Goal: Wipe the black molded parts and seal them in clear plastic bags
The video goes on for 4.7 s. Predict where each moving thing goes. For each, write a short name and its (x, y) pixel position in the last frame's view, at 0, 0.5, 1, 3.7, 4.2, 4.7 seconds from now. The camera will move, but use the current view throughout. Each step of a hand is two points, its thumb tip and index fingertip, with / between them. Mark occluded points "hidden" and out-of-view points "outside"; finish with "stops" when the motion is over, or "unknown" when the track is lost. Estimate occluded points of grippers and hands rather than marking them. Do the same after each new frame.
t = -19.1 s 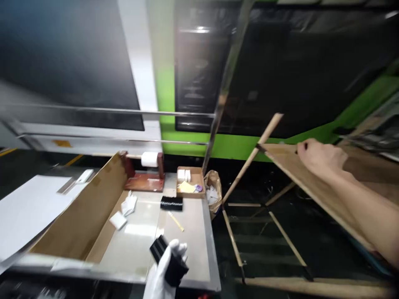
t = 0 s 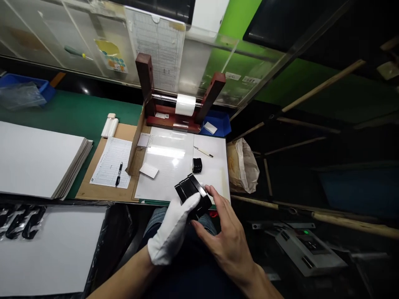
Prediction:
stack of black molded parts: (192, 196) (200, 193) (211, 166) (204, 168) stops
left hand: (200, 189)/(204, 182) (210, 187)/(213, 183) (198, 166)/(195, 165) (173, 195)/(169, 194) (191, 178)/(188, 171) (187, 180)/(186, 186)
right hand: (196, 219)/(210, 187) (203, 208)/(216, 187) (209, 169)/(218, 166) unknown

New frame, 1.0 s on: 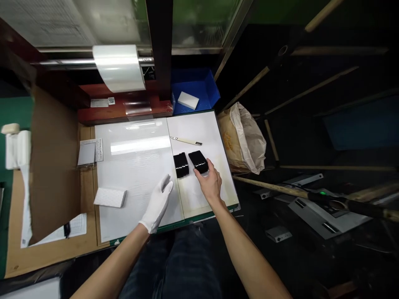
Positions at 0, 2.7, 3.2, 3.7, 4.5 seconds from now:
stack of black molded parts: (198, 161) (189, 168) stops
curved black molded part: hidden hidden hidden (163, 207) (111, 266)
left hand: (173, 180)/(171, 174) (153, 223)/(147, 225) (171, 196)/(166, 182) (159, 211)/(164, 214) (100, 275)/(115, 269)

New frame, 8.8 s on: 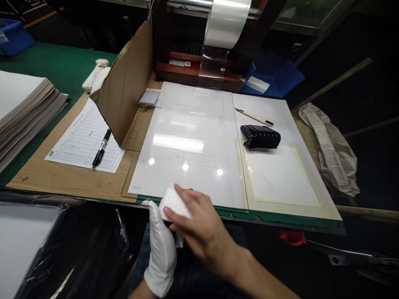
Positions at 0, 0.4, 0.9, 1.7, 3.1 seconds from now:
curved black molded part: (177, 208) (175, 218) (178, 218) (177, 219) (177, 222)
white wiping pad: (175, 205) (185, 197) (188, 200) (203, 212) (193, 200)
left hand: (152, 202)/(175, 195) (156, 197)/(178, 189) (166, 199)/(180, 190) (170, 201)/(175, 195) (182, 208)/(178, 240)
right hand: (183, 215)/(172, 201) (193, 209)/(182, 198) (195, 207)/(188, 191) (209, 217)/(190, 201) (199, 208)/(186, 196)

